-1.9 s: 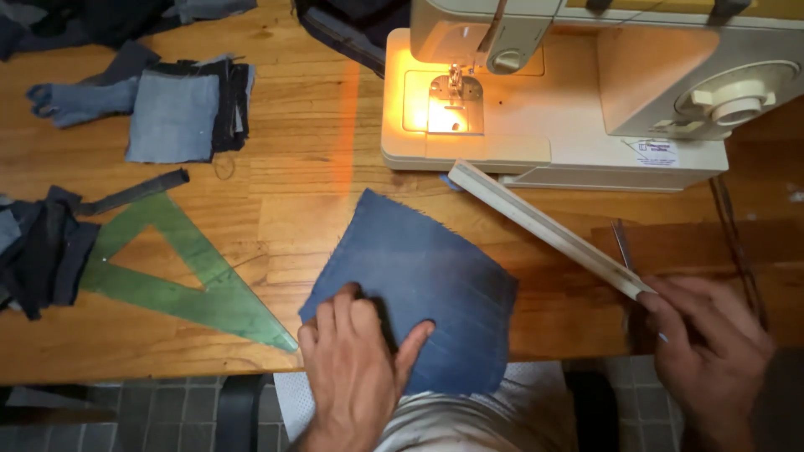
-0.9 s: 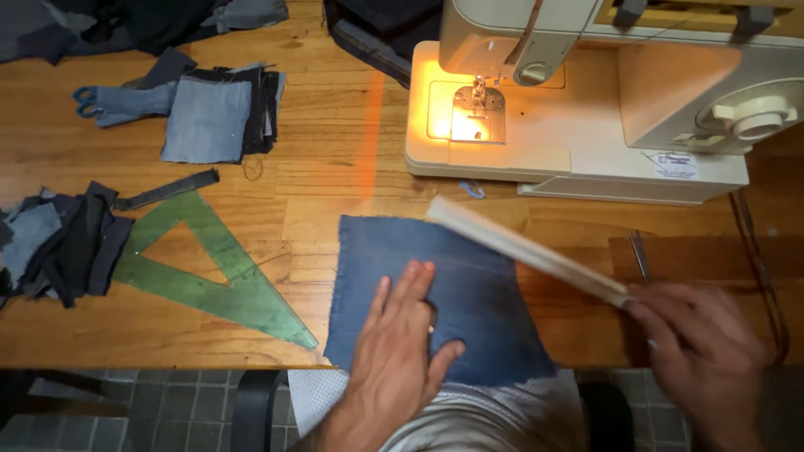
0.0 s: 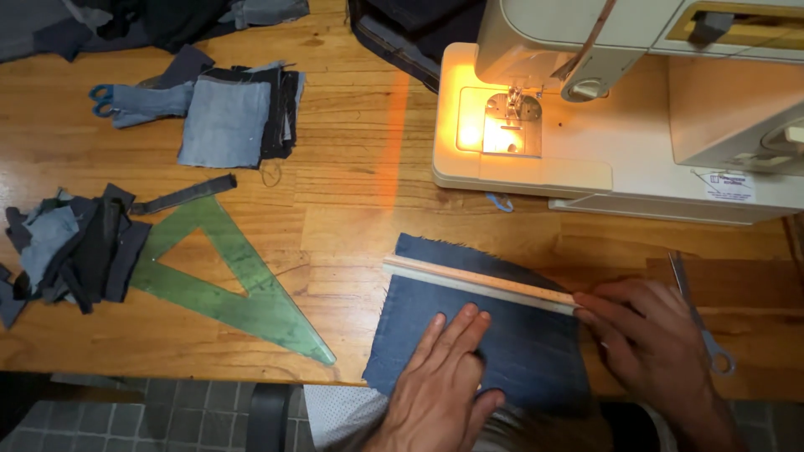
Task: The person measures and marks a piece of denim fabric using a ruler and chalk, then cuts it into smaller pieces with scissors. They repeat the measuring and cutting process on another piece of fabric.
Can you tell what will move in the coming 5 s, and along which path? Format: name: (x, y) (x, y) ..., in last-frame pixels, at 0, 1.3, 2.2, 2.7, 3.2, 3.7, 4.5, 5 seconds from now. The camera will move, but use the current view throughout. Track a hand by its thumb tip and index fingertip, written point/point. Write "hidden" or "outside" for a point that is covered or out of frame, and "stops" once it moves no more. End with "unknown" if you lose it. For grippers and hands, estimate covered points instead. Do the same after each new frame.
blue denim piece: (477, 326) (487, 320) (487, 320) (487, 320) (479, 320) (456, 280) stops
long white ruler: (515, 293) (520, 278) (515, 285) (523, 285) (509, 299) (482, 332) (469, 340) (472, 340)
small orange chalk: hidden (504, 285) (498, 259) (536, 275) (579, 294) (553, 316) (540, 325) (543, 324)
left hand: (501, 397)/(477, 379) (467, 329)/(462, 279) (470, 319)/(459, 271) (470, 323)/(456, 269) (431, 356)/(454, 234) (371, 372)/(380, 271) (356, 351)/(352, 336) (358, 353)/(353, 339)
right hand: (586, 316)/(577, 300) (513, 287)/(510, 284) (504, 264)/(499, 259) (555, 266)/(546, 255) (565, 315)/(562, 305) (542, 337)/(536, 327) (531, 352)/(523, 335) (531, 351)/(523, 332)

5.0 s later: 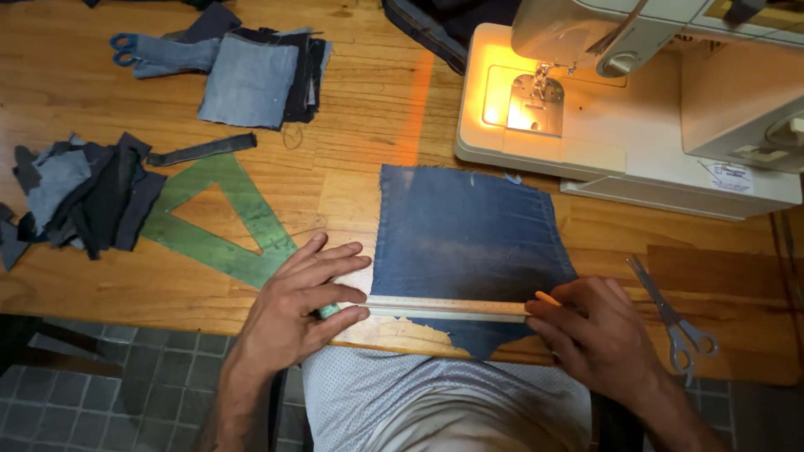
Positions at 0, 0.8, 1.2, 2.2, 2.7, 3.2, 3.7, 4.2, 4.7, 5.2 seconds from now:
long white ruler: (480, 310) (492, 308) (503, 304) (502, 307) (506, 317) (635, 317) (734, 325) stops
green triangular set square: (236, 235) (236, 235) (236, 235) (236, 235) (236, 235) (236, 235) (249, 256) (423, 233) (414, 239) (412, 239)
small orange chalk: (548, 299) (483, 293) (477, 290) (472, 295) (518, 268) (690, 334) (765, 301) (495, 245) (490, 240) (507, 268)
left hand: (369, 315)/(364, 302) (369, 310)/(369, 299) (429, 328)/(421, 299) (459, 312)/(453, 304) (460, 320)/(454, 314) (407, 333)/(379, 255) (289, 354)/(314, 313) (457, 325)/(489, 306) (435, 308)/(418, 220) (446, 311)/(439, 213)
right hand: (535, 324)/(528, 307) (489, 292)/(488, 294) (482, 289)/(483, 290) (477, 293)/(477, 294) (526, 281)/(530, 276) (669, 356)/(675, 345) (721, 313)/(741, 296) (476, 301)/(481, 246) (476, 307)/(472, 246) (479, 327)/(492, 275)

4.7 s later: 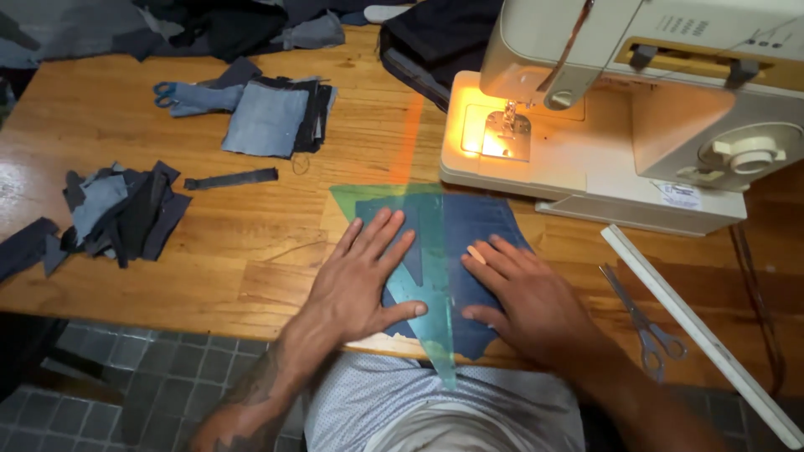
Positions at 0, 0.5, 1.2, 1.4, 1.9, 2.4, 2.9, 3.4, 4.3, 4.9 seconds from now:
green triangular set square: (408, 254) (407, 252) (405, 251) (403, 252) (403, 252) (404, 252) (402, 252) (398, 254) (398, 255) (362, 256)
small orange chalk: (476, 254) (490, 277) (456, 224) (447, 210) (446, 197) (464, 276) (468, 325) (463, 339) (464, 318) (432, 320)
left hand: (426, 314)/(411, 236) (436, 317)/(429, 228) (435, 315)/(426, 227) (435, 314)/(424, 226) (438, 315)/(426, 228) (450, 328)/(432, 233) (450, 330)/(430, 233) (440, 339)/(430, 236) (437, 341)/(432, 239) (409, 337)/(397, 234)
right hand: (464, 315)/(460, 259) (466, 332)/(477, 284) (489, 248)/(478, 241) (452, 218)/(453, 201) (451, 202)/(452, 195) (468, 276)/(457, 270) (472, 325)/(458, 322) (469, 344)/(460, 334) (468, 322)/(463, 312) (436, 324)/(432, 318)

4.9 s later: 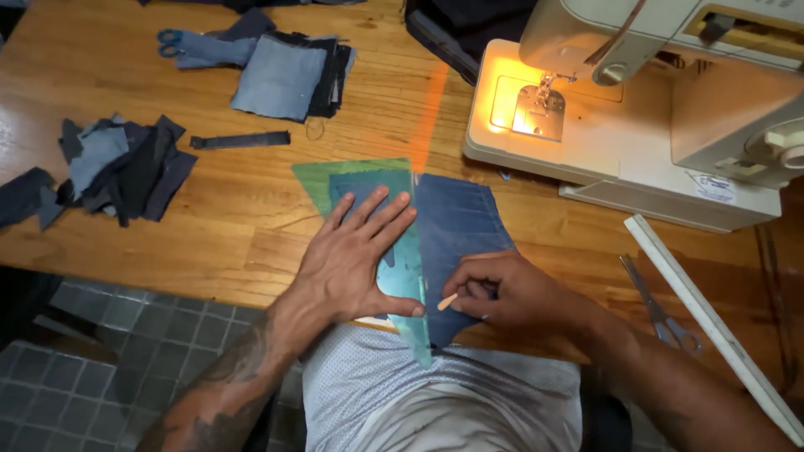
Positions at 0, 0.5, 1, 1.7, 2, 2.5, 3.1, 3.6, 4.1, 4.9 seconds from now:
green triangular set square: (377, 231) (379, 232) (380, 233) (380, 234) (381, 234) (378, 232) (379, 232) (374, 234) (258, 193) (255, 186)
small orange chalk: (447, 301) (446, 317) (430, 325) (432, 333) (432, 336) (433, 341) (500, 302) (554, 272) (552, 281) (552, 281)
grey-handled scissors: (656, 311) (656, 311) (656, 311) (656, 311) (656, 311) (656, 311) (656, 311) (656, 311) (664, 338) (520, 427)
left hand: (422, 317)/(415, 211) (423, 318)/(411, 212) (419, 323)/(409, 210) (419, 323)/(410, 212) (418, 321)/(407, 210) (416, 326)/(407, 212) (418, 326)/(408, 208) (416, 352)/(433, 321) (306, 315)/(320, 266) (448, 351)/(451, 368)
right hand: (451, 306)/(447, 300) (445, 321)/(441, 317) (426, 333)/(429, 328) (407, 175)/(411, 174) (404, 173)/(409, 171) (435, 338)/(434, 333) (458, 386)/(468, 396) (562, 288)/(564, 277) (683, 380)/(679, 343) outside/(514, 432)

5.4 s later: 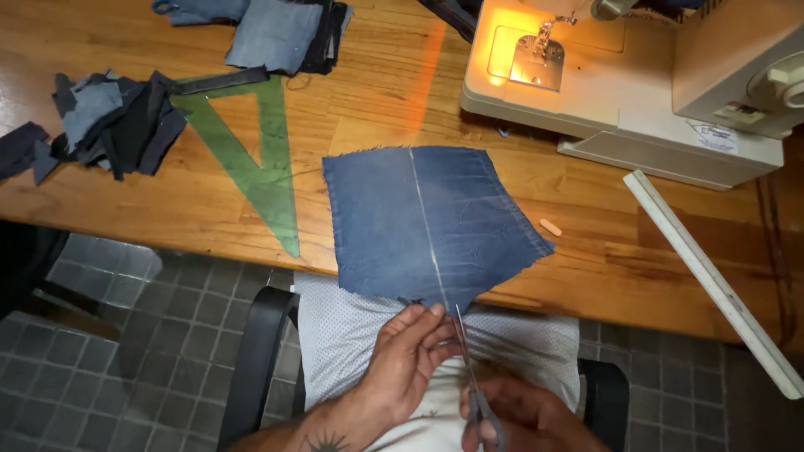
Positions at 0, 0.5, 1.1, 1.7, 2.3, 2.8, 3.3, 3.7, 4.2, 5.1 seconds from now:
blue denim piece: (427, 226) (427, 229) (428, 230) (423, 232) (420, 234) (422, 238) (426, 239) (427, 239) (433, 245) (426, 246)
grey-handled scissors: (472, 379) (465, 368) (463, 359) (455, 342) (445, 328) (438, 322) (434, 310) (439, 292) (446, 273) (440, 218)
left hand: (441, 309)/(441, 316) (441, 314)/(428, 327) (446, 316)/(441, 331) (445, 323)/(440, 351) (445, 321)/(441, 349) (443, 327)/(427, 349) (439, 331)/(411, 344) (440, 328)/(431, 319) (445, 334)/(440, 322) (451, 338)/(412, 351)
right hand: (479, 427)/(468, 414) (470, 406)/(458, 398) (469, 400)/(453, 382) (463, 390)/(454, 376) (455, 372)/(446, 358) (447, 357)/(439, 355) (447, 342)/(436, 340) (448, 322)/(436, 313) (449, 301)/(438, 294) (450, 246)/(436, 247)

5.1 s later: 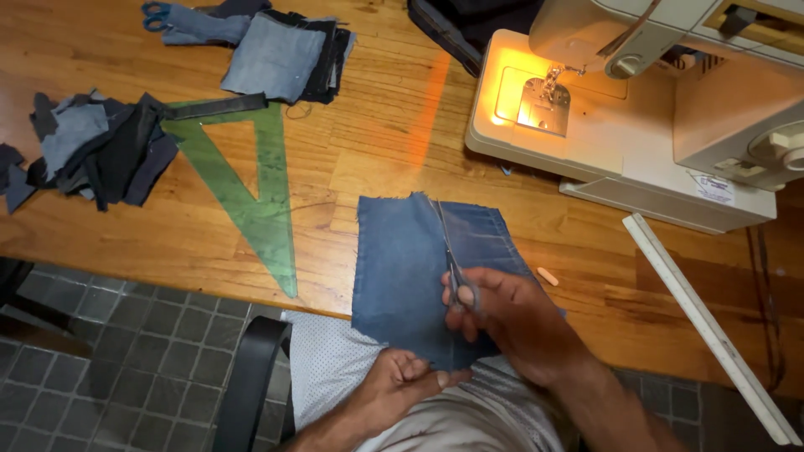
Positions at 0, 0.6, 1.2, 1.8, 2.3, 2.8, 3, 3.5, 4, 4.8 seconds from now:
blue denim piece: (430, 281) (429, 278) (416, 271) (391, 256) (390, 254) (420, 275) (419, 276) (422, 281) (424, 281) (429, 298)
grey-handled scissors: (452, 266) (454, 245) (446, 225) (382, 137) (388, 126) (506, 364) (487, 413) (481, 407) (492, 412) (497, 439)
pointed blue denim offcut: hidden hidden hidden (461, 191) (431, 136) (436, 150) stops
left hand: (453, 377)/(414, 392) (451, 376)/(398, 379) (448, 367)/(401, 380) (466, 395)/(458, 391) (426, 351)/(413, 288) (459, 361)/(448, 377) (441, 327)/(450, 356) (449, 317)/(464, 351) (454, 329)/(470, 340) (461, 339)/(456, 362)
right hand: (458, 289)/(442, 287) (460, 264)/(442, 266) (447, 244)/(434, 233) (391, 157)/(382, 136) (409, 160)/(391, 118) (514, 411)/(496, 375) outside/(476, 422) (479, 444)/(466, 420) outside/(478, 411) outside/(484, 445)

